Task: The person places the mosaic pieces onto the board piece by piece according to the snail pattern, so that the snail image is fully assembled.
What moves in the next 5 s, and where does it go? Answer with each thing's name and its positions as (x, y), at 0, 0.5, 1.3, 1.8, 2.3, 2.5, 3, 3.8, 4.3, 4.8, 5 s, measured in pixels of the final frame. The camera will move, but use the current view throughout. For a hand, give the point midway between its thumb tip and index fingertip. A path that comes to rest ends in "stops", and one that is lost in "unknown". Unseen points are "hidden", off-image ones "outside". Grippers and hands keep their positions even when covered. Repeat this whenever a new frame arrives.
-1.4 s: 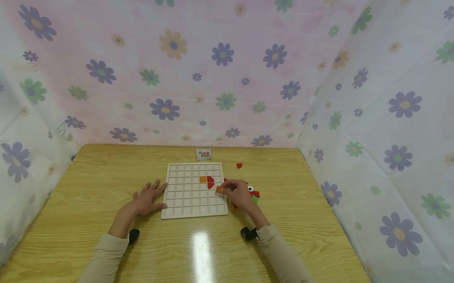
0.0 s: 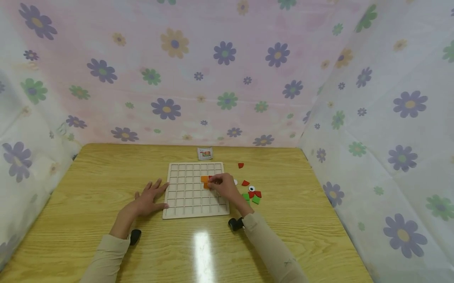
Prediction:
right hand: (211, 185) (209, 183) (209, 184) (209, 185) (210, 182) (213, 181) (233, 188) (249, 183) stops

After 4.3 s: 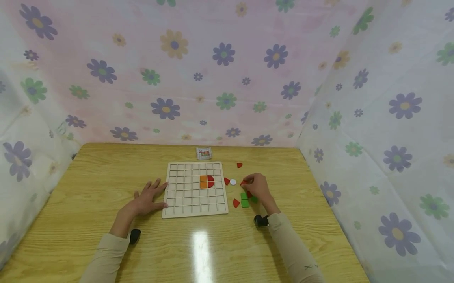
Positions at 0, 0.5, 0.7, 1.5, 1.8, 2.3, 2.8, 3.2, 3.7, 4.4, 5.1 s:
red quarter-circle tile: (243, 183) (243, 182) (243, 181) (235, 176) (230, 178) (220, 184) (210, 184) (203, 179) (196, 178) stops
right hand: (247, 184) (246, 184) (245, 183) (239, 178) (234, 181) (223, 183) (213, 183) (208, 177) (201, 175) stops

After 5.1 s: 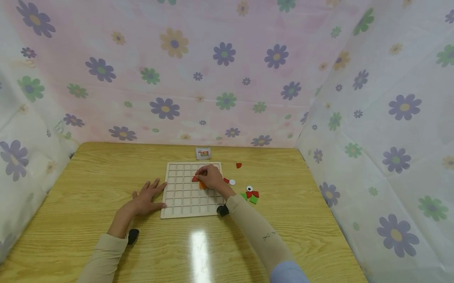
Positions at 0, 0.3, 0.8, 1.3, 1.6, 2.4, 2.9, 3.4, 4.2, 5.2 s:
red quarter-circle tile: (226, 181) (226, 181) (226, 181) hidden hidden (227, 182) (227, 183) (226, 182) (211, 181) (196, 185)
right hand: (199, 177) (199, 177) (199, 178) (204, 172) (214, 171) (229, 183) (230, 187) (229, 185) (216, 184) (200, 184)

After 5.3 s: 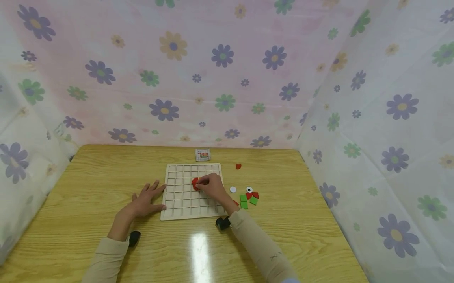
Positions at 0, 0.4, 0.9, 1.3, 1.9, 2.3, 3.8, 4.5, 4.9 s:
red quarter-circle tile: (255, 195) (255, 195) (255, 195) (255, 195) (255, 195) (257, 194) (261, 190) (245, 194) (233, 196)
right hand: (199, 185) (199, 185) (200, 186) (200, 185) (231, 183) (257, 192) (264, 193) (248, 195) (237, 196)

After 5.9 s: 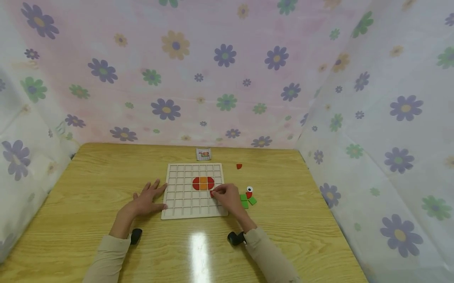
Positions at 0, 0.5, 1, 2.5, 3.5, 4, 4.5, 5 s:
green square tile: (253, 201) (253, 201) (253, 201) (252, 200) (253, 195) (239, 190) (221, 193) (207, 192)
right hand: (216, 194) (216, 192) (216, 195) (258, 202) (259, 194) (245, 191) (227, 193) (213, 192)

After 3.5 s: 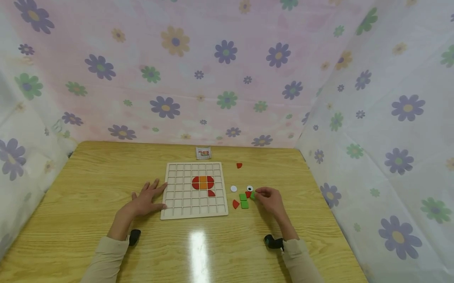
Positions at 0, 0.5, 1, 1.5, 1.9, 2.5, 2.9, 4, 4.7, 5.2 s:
green square tile: (253, 195) (240, 190) (221, 193) (207, 192) (204, 192) stops
right hand: (259, 194) (245, 191) (227, 192) (213, 191) (209, 190) (208, 191) (208, 192) (224, 197) (251, 204) (249, 207)

